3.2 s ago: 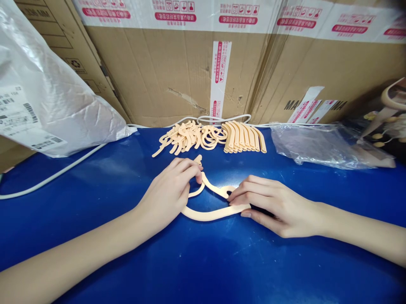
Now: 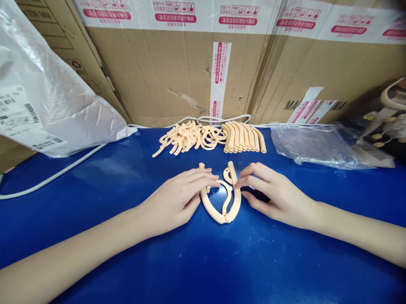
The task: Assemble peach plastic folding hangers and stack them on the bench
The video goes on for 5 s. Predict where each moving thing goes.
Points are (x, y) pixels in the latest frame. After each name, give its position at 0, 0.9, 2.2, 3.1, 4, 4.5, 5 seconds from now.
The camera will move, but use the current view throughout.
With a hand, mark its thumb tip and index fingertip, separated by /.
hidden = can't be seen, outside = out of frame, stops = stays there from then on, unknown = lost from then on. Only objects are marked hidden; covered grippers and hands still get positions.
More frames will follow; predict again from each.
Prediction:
peach folding hanger: (221, 194) (225, 193) (221, 197) (185, 166) (188, 164) (185, 164) (182, 163)
left hand: (200, 192)/(222, 187) (203, 200)/(224, 183) (221, 223)/(223, 178) (187, 175)/(188, 155) (184, 178)/(194, 159) (181, 174)/(189, 157) (204, 201)/(217, 192)
right hand: (247, 193)/(236, 190) (246, 192)/(238, 188) (244, 190)/(245, 195) (250, 187)/(238, 179) (247, 188)/(238, 187) (245, 191)/(237, 190) (247, 181)/(240, 180)

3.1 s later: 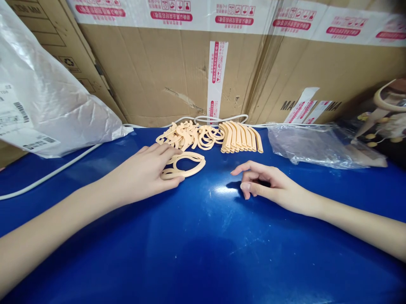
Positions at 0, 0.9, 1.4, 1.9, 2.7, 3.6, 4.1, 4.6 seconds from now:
long peach hanger arm: (258, 138) (258, 138) (258, 138) (258, 138) (258, 138) (265, 141) (241, 160) (224, 201)
long peach hanger arm: (253, 138) (253, 138) (253, 138) (253, 138) (253, 138) (266, 138) (242, 155) (224, 193)
left hand: (182, 176)/(183, 155) (179, 178)/(190, 159) (176, 175)/(185, 157) (198, 201)/(212, 192) (199, 200)/(204, 199) (198, 198)/(204, 198) (196, 197)/(209, 184) (202, 207)/(206, 199)
right hand: (244, 187)/(233, 179) (242, 188)/(233, 187) (240, 191)/(232, 190) (242, 181)/(235, 180) (261, 144)/(251, 136) (265, 145)/(274, 143) (256, 168)/(261, 161) (241, 207)/(244, 203)

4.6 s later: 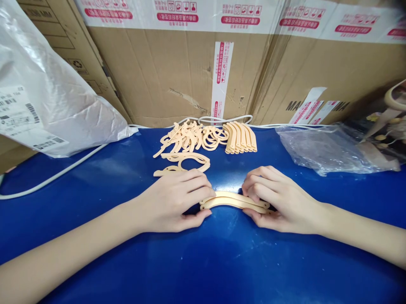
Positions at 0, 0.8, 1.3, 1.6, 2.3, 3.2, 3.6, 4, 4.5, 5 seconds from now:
peach folding hanger: (184, 164) (184, 164) (184, 164) (182, 164) (172, 164) stops
long peach hanger arm: (235, 203) (232, 212) (232, 214) (232, 214) (232, 213) (230, 214) (233, 217) stops
long peach hanger arm: (234, 196) (230, 203) (229, 205) stops
peach hanger hook: hidden hidden hidden hidden hidden hidden hidden hidden (207, 125) (207, 178)
left hand: (210, 209)/(214, 201) (205, 224)/(218, 203) (206, 188)/(213, 165) (194, 178)/(206, 162) (181, 177)/(196, 165) (210, 222)/(216, 204) (213, 234)/(213, 210) (213, 229)/(214, 211) (214, 220)/(214, 207) (195, 177)/(205, 172)
right hand: (249, 209)/(253, 205) (249, 221)/(247, 211) (249, 222)/(246, 212) (249, 222)/(246, 213) (249, 222)/(244, 212) (246, 181)/(243, 171) (219, 145)/(221, 141) (208, 144)/(214, 142) (210, 136)/(213, 136) (217, 184)/(220, 185)

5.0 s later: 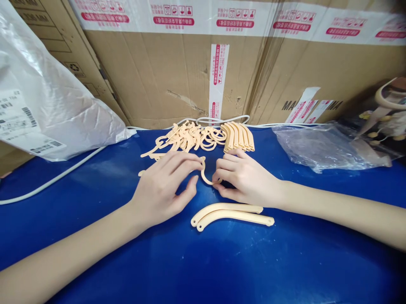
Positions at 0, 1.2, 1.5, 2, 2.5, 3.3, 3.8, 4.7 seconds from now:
small peach hooked end piece: (155, 149) (150, 140) (170, 131) (210, 173) (209, 174) (236, 171) stops
small peach hooked end piece: hidden hidden hidden hidden hidden (171, 138) (173, 133) (223, 185)
left hand: (194, 177)/(204, 172) (156, 147)/(143, 156) (173, 144)/(162, 159) (202, 180)/(190, 195) (196, 165)/(192, 176) (175, 138)/(170, 138) (179, 127)/(176, 129) (200, 204)/(204, 202)
right hand: (216, 183)/(219, 184) (216, 189)/(213, 186) (216, 172)/(212, 169) (219, 167)/(215, 150) (221, 165)/(219, 161) (250, 165)/(248, 166) (249, 167)/(249, 167) (254, 188)/(248, 162)

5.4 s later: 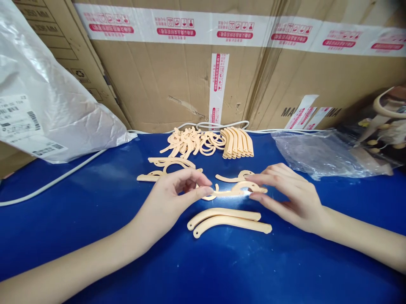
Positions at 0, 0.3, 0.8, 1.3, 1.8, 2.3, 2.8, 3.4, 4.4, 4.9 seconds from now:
small peach hooked end piece: (234, 191) (236, 182) (234, 189) (231, 184) (233, 181) stops
left hand: (212, 188)/(209, 189) (219, 185)/(216, 186) (217, 185)/(216, 187) (210, 176)/(208, 195) (209, 175)/(207, 193) (210, 176)/(208, 195) (212, 179)/(209, 197) (211, 177)/(210, 194) (163, 169)/(159, 149) (160, 179)/(161, 158)
right hand: (255, 197)/(245, 181) (252, 182)/(245, 173) (250, 185)/(244, 180) (249, 181)/(246, 180) (248, 177)/(245, 176) (248, 175)/(243, 174) (249, 174)/(243, 172) (250, 173)/(243, 172) (251, 189)/(245, 187) (247, 183)/(242, 177)

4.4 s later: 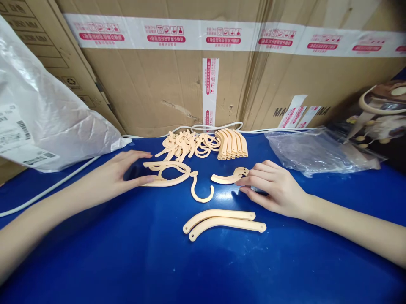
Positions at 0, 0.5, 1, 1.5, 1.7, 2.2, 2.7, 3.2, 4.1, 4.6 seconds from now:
long peach hanger arm: (227, 222) (227, 222) (227, 222) (227, 222) (227, 222) (227, 222) (239, 222) (236, 225) (238, 219) (206, 182)
long peach hanger arm: (219, 213) (219, 213) (219, 213) (219, 213) (219, 213) (219, 213) (219, 213) (220, 211) (216, 201) (216, 203)
peach hanger hook: (199, 189) (199, 189) (199, 189) (199, 189) (199, 189) (199, 189) (198, 184) (200, 185) (207, 162) (207, 147)
left hand: (158, 174)/(154, 154) (155, 183)/(156, 162) (154, 184)/(155, 161) (167, 187)/(170, 161) (175, 201)/(185, 175) (189, 227)/(202, 209) (206, 219)/(205, 222) (201, 220)/(205, 222) (212, 214)/(206, 215) (191, 168)/(193, 169)
right hand: (245, 189)/(239, 188) (241, 184)/(236, 178) (242, 180)/(237, 176) (244, 173)/(236, 170) (244, 171)/(238, 169) (245, 172)/(238, 168) (204, 180)/(196, 178) (200, 183)/(196, 180) (208, 163)/(207, 164) (211, 156)/(211, 161)

